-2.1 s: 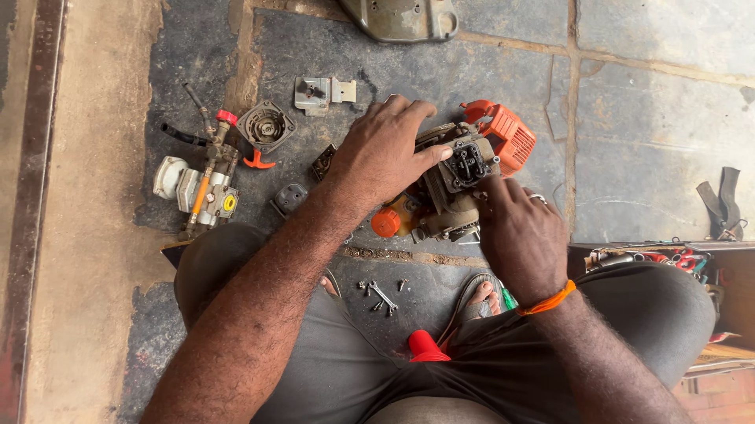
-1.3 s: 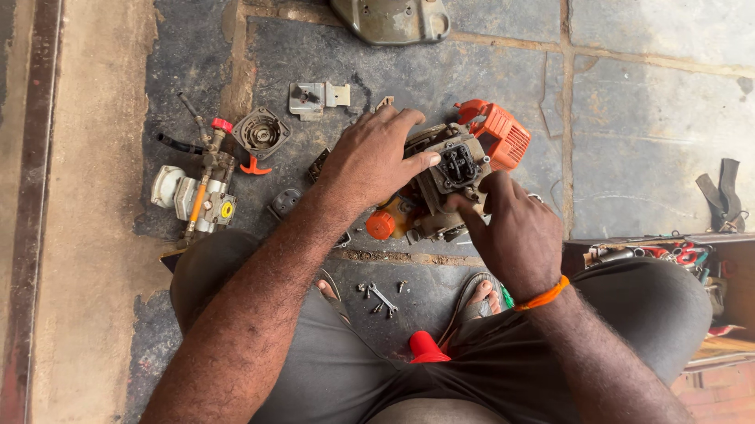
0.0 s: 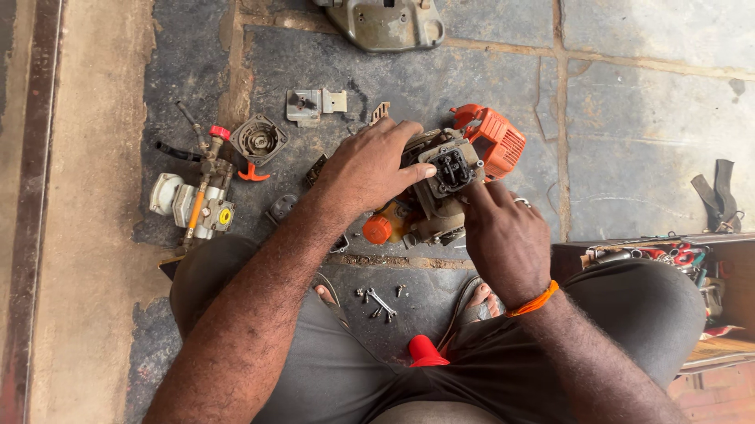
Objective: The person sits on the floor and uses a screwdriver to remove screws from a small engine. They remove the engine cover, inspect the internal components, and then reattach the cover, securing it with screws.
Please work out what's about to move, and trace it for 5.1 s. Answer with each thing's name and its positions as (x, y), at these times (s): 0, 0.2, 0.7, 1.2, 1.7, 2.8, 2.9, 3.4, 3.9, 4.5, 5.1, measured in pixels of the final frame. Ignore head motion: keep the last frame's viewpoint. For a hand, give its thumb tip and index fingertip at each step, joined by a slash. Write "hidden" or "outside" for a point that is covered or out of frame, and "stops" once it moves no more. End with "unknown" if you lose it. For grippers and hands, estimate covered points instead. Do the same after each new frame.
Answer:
small engine with yellow fuel tank: (434, 187) (433, 188) (433, 188) (432, 186) (432, 186) (446, 187) (447, 186) (456, 185) (449, 187) (448, 195) (434, 181)
blue T-handle screwdriver: hidden hidden hidden hidden hidden (502, 241) (502, 241) (502, 241) (532, 234) (603, 217) (505, 187)
left hand: (430, 173)/(412, 129) (430, 174)/(411, 128) (429, 174)/(411, 130) (428, 175)/(411, 130) (429, 176)/(413, 131) (435, 177)/(424, 135) (436, 179)/(425, 136) (447, 162)/(432, 122) (420, 150)/(399, 116) (463, 155)/(450, 123) (475, 210)/(467, 181)
right hand: (462, 207)/(471, 192) (456, 205)/(482, 206) (457, 203)/(482, 204) (456, 209)/(480, 204) (468, 212)/(473, 195) (569, 209)/(571, 201) (655, 209)/(648, 198) (521, 269)/(527, 268) (518, 291)/(530, 290) (590, 222)/(592, 209) (477, 196)/(497, 167)

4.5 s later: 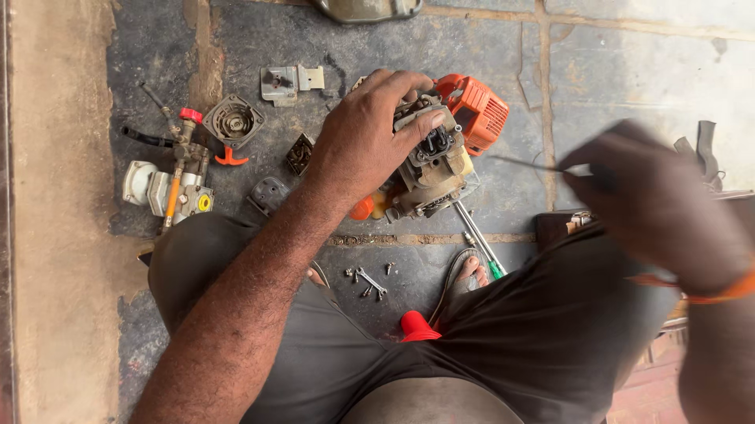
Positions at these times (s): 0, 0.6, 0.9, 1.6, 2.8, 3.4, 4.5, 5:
small engine with yellow fuel tank: (427, 163) (413, 149) stops
blue T-handle screwdriver: (584, 174) (483, 149) (485, 176) (488, 193) (489, 193) (488, 192) (482, 185) (482, 186)
left hand: (438, 117)/(424, 85) (455, 175)/(445, 146) (483, 208)/(484, 160) (494, 218)/(481, 183) (498, 212)/(481, 181) (497, 212)/(481, 181) (493, 205)/(476, 170) (494, 206)/(478, 173)
right hand: (570, 180)/(572, 166) (455, 160)/(475, 129) (507, 124)/(510, 59) (443, 232)/(431, 226) (456, 219)/(429, 209) (449, 221)/(435, 210) (432, 231)/(424, 213) (439, 225)/(429, 219)

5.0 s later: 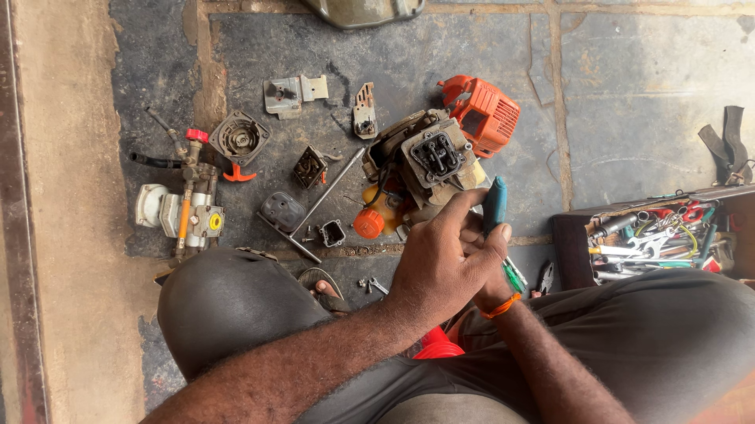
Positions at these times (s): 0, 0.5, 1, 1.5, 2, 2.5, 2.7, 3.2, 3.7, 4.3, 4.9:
right hand: (451, 240)/(440, 232) (444, 248)/(436, 225) (443, 243)/(434, 228) (440, 247)/(442, 226) (439, 244)/(438, 222) (450, 237)/(434, 226) (433, 251)/(434, 231) (445, 239)/(438, 228) (439, 247)/(433, 228) (438, 247)/(441, 229) (450, 240)/(433, 235)

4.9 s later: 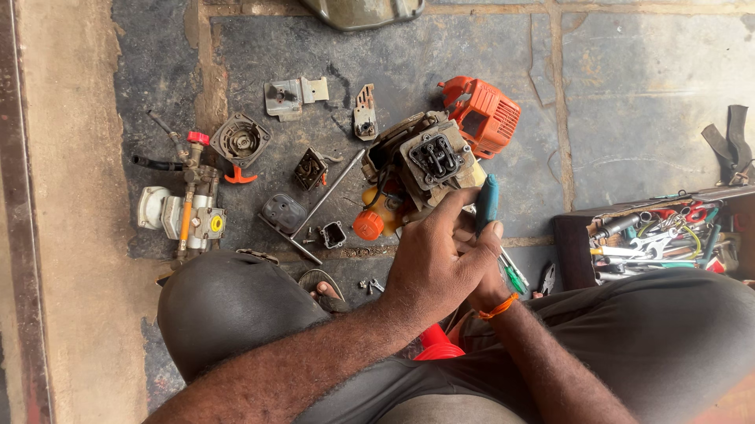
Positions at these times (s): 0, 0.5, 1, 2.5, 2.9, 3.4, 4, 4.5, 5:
right hand: (449, 242)/(433, 236) (437, 247)/(439, 231) (429, 243)/(433, 223) (441, 233)/(428, 228) (438, 234)/(425, 227) (442, 224)/(420, 219) (431, 235)/(424, 221) (443, 217)/(431, 209) (437, 236)/(432, 216)

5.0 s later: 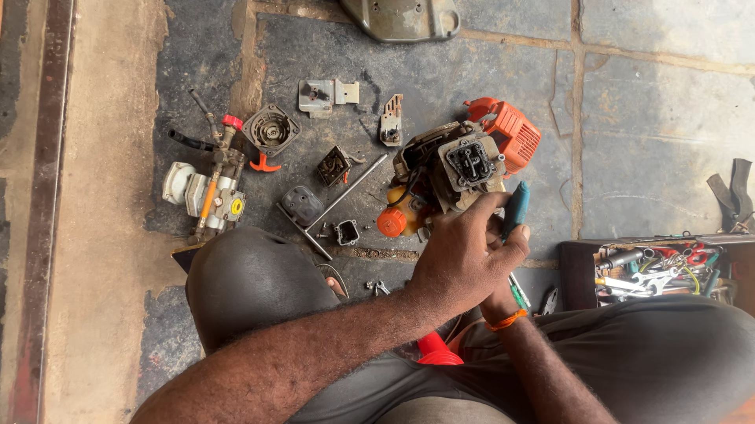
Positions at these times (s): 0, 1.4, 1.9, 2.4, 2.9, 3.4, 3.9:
blue T-handle screwdriver: (516, 207) (518, 229) (442, 137) (581, 147) (548, 219) (528, 261) (528, 261)
left hand: (526, 234)/(511, 205) (529, 259)/(515, 218) (443, 143)/(474, 136) (513, 151)/(489, 128) (481, 198)/(454, 115) (480, 195)/(459, 121) (449, 202)/(436, 124)
right hand: (460, 238)/(456, 220) (454, 242)/(452, 221) (556, 206)/(525, 206) (701, 212)/(683, 197) (581, 271)/(571, 268) (604, 254)/(583, 251) outside/(734, 101)

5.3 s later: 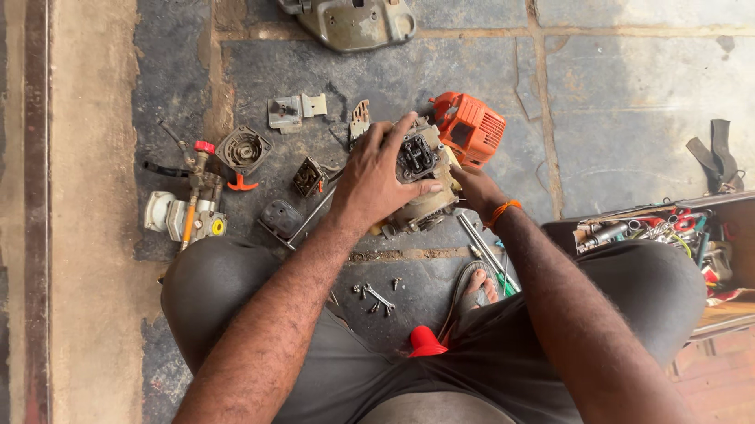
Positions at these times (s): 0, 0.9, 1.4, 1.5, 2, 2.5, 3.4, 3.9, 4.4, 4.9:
small engine with yellow fuel tank: (413, 177) (398, 154) (414, 180) (415, 181) (422, 178) (410, 178) (412, 179) (396, 184) (413, 175) (418, 175)
left hand: (442, 188)/(410, 107) (324, 84)/(324, 108) (358, 109)/(393, 131) (360, 110)/(381, 138) (379, 104)/(369, 135) (366, 103)/(341, 140) (411, 130)/(380, 122) (414, 133)/(383, 124) (431, 128)/(390, 118) (445, 136)/(405, 108)
right hand: (434, 147)/(426, 158) (484, 84)/(417, 88) (462, 122)/(441, 149) (465, 124)/(449, 147) (479, 123)/(457, 156) (462, 125)/(452, 146) (562, 99)/(567, 77) (533, 280)/(513, 268) (503, 236)/(508, 217) (702, 212)/(681, 208)

